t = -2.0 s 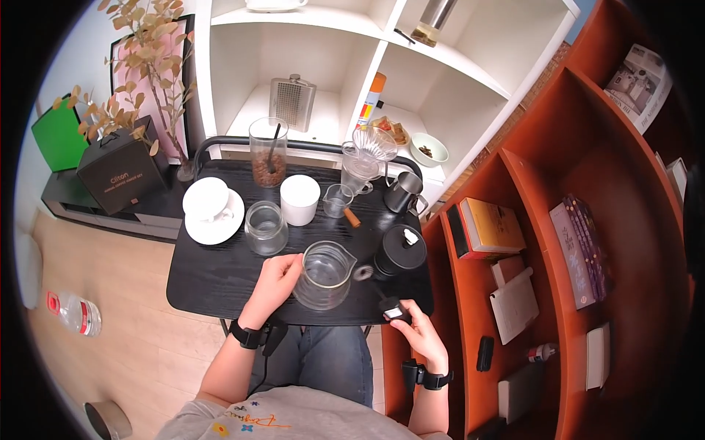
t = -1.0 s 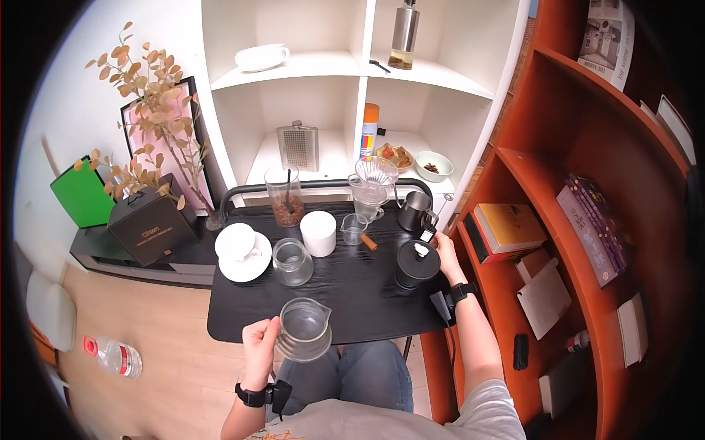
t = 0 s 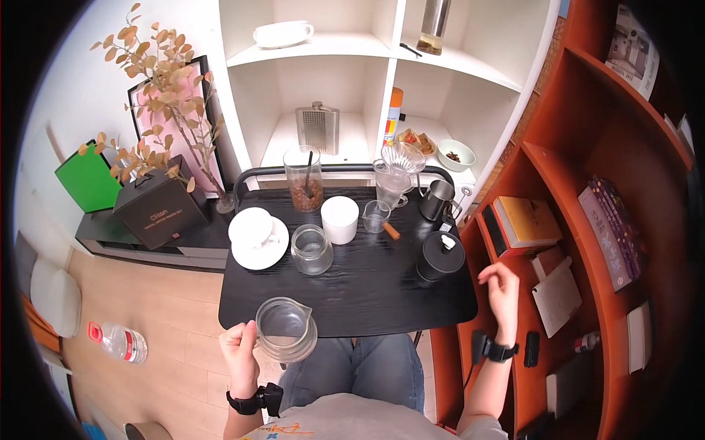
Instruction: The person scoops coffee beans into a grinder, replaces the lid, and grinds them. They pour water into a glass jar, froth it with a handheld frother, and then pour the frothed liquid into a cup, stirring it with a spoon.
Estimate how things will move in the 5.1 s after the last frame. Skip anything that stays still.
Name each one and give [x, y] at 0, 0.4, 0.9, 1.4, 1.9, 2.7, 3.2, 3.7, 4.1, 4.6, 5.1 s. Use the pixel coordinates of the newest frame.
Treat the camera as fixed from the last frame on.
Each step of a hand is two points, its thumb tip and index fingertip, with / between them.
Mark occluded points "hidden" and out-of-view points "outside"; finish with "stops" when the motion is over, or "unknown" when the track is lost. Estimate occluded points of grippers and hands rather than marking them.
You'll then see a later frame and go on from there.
glass pitcher with handle: [285, 329] [279, 332] [267, 349] [276, 310] [290, 280] [295, 276] stops
glass grinder jar: [312, 250] [312, 250] [308, 248] [373, 276] [380, 277] [380, 277] [374, 281] [370, 288] stops
black coffee grinder top: [441, 255] [441, 255] [441, 255] [441, 255] [441, 255] [436, 249] [401, 243] [387, 250] [387, 253] [385, 256] [384, 258]
left hand: [253, 322]/[245, 347] [241, 323]/[233, 349] [228, 337]/[224, 364] [242, 302]/[239, 328] [256, 273]/[257, 298] [381, 308]/[364, 266] [389, 297]/[369, 255] [388, 296]/[375, 261] [386, 297]/[375, 261] [383, 300]/[376, 261] [379, 305]/[378, 263]
right hand: [489, 276]/[480, 274] [341, 281]/[341, 256] [299, 255]/[313, 215] [363, 282]/[385, 239] [419, 281]/[434, 250] [422, 264]/[463, 228] [388, 267]/[431, 205] [369, 279]/[415, 211] [374, 290]/[400, 240] [375, 290]/[385, 255] [374, 292]/[383, 256]

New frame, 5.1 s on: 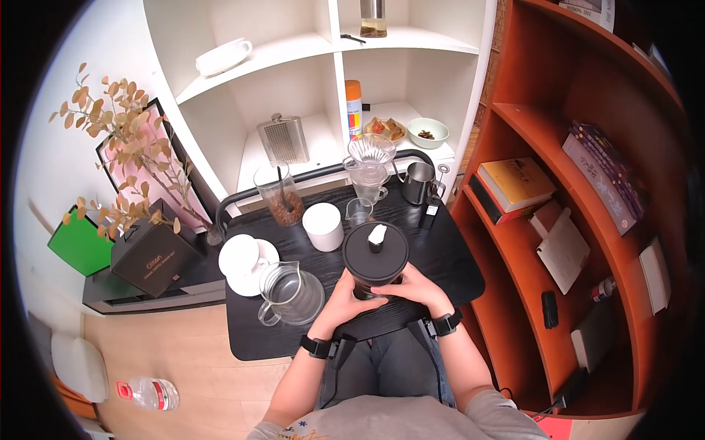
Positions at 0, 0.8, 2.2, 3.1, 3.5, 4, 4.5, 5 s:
black coffee grinder top: [376, 255] [382, 257] [383, 267] [388, 264] [389, 257] [385, 265] stops
left hand: [381, 304]/[370, 262] [389, 307]/[376, 264] [386, 314]/[382, 273] [392, 310]/[380, 269] [394, 295]/[370, 267] [388, 311]/[376, 268] [394, 304]/[370, 264] [393, 305]/[371, 265]
right hand: [372, 293]/[374, 254] [370, 290]/[378, 255] [387, 305]/[374, 271] [385, 300]/[377, 265] [368, 284]/[383, 262] [385, 302]/[374, 264] [369, 293]/[377, 268] [369, 294]/[374, 270]

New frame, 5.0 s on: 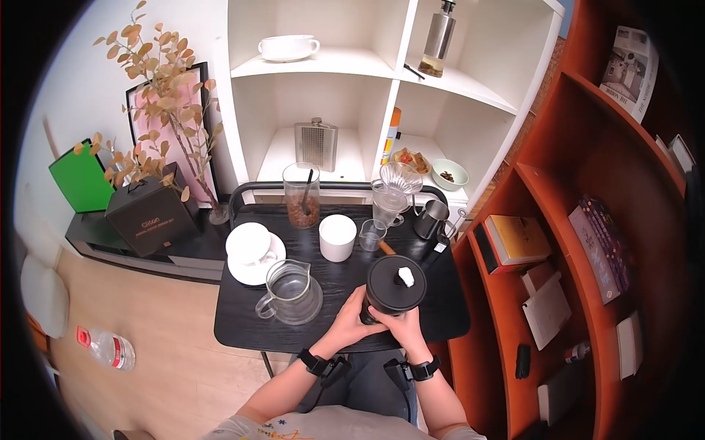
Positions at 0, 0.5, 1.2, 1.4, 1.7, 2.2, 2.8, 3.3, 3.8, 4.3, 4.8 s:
glass pitcher with handle: [293, 293] [293, 293] [293, 293] [293, 293] [293, 293] [293, 293] [293, 293] [293, 293] [293, 293] [303, 290] [323, 285]
glass grinder jar: [370, 313] [375, 296] [331, 193] [332, 197] [332, 202] [338, 206] stops
black coffee grinder top: [395, 286] [411, 269] [352, 166] [348, 168] [348, 169] [349, 177] stops
left hand: [389, 325]/[377, 284] [367, 331]/[355, 301] [364, 332]/[363, 317] [364, 333]/[364, 319] [364, 331]/[364, 318] [364, 331]/[365, 320] [364, 332]/[366, 322] [349, 346]/[352, 335] [273, 298]/[256, 280] [291, 291]/[280, 273] [313, 284]/[303, 265]
right hand: [371, 310]/[380, 289] [383, 290]/[394, 269] [325, 185]/[351, 167] [325, 188]/[353, 170] [325, 192]/[350, 172] [330, 200]/[348, 181] [338, 215]/[353, 200] [374, 245]/[379, 259] [408, 248]/[411, 267] [411, 247]/[412, 264] unknown

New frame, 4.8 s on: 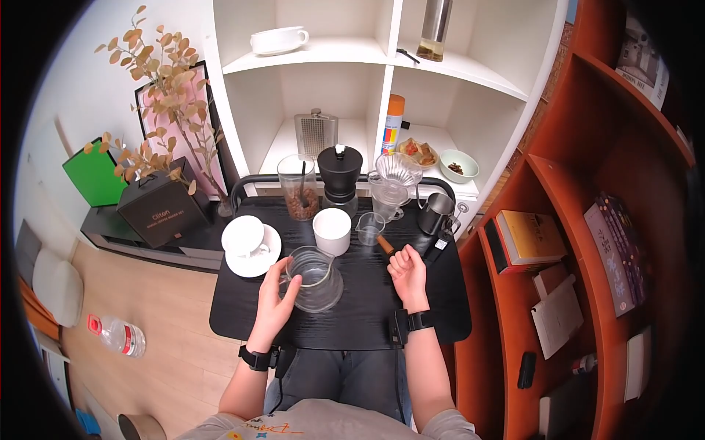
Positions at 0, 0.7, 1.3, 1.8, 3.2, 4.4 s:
glass pitcher with handle: [314, 279] [326, 277] stops
left hand: [298, 279]/[290, 259] [308, 273]/[307, 255] [308, 271]/[308, 253] [309, 272]/[307, 252] [310, 274]/[308, 256] [309, 272]/[309, 260]

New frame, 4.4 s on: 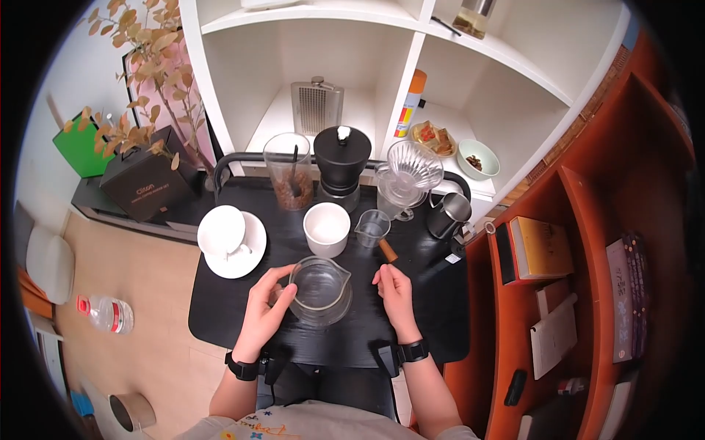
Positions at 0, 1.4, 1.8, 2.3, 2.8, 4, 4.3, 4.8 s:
glass pitcher with handle: [319, 290] [293, 315] [250, 341] [254, 334] [270, 315] [305, 296] [312, 294] [322, 291]
white handleless cup: [326, 229] [326, 229] [325, 230] [341, 272] [348, 297] [344, 295] stops
left hand: [295, 289]/[296, 272] [266, 309]/[250, 332] [227, 338]/[209, 358] [227, 329]/[212, 351] [245, 303]/[226, 326] [315, 281]/[277, 289] [323, 281]/[284, 286] [341, 284]/[301, 286]
right hand: [383, 267]/[376, 285] [339, 263]/[357, 240] [309, 239]/[341, 199] [330, 290]/[363, 240] [339, 327]/[373, 276] [346, 326]/[368, 283] stops

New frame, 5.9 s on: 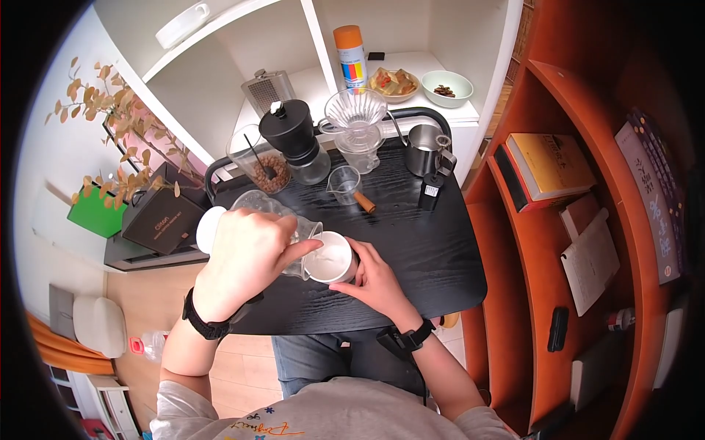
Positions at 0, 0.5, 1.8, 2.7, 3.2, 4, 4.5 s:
glass pitcher with handle: [271, 225] [278, 210] [286, 198] [244, 209] [177, 175] [216, 178] [225, 180]
left hand: [319, 247]/[278, 244] [332, 249]/[297, 244] [326, 259]/[297, 255] [222, 197]/[207, 222] [138, 178]/[142, 198] [188, 172]/[189, 185] [198, 182]/[200, 192]

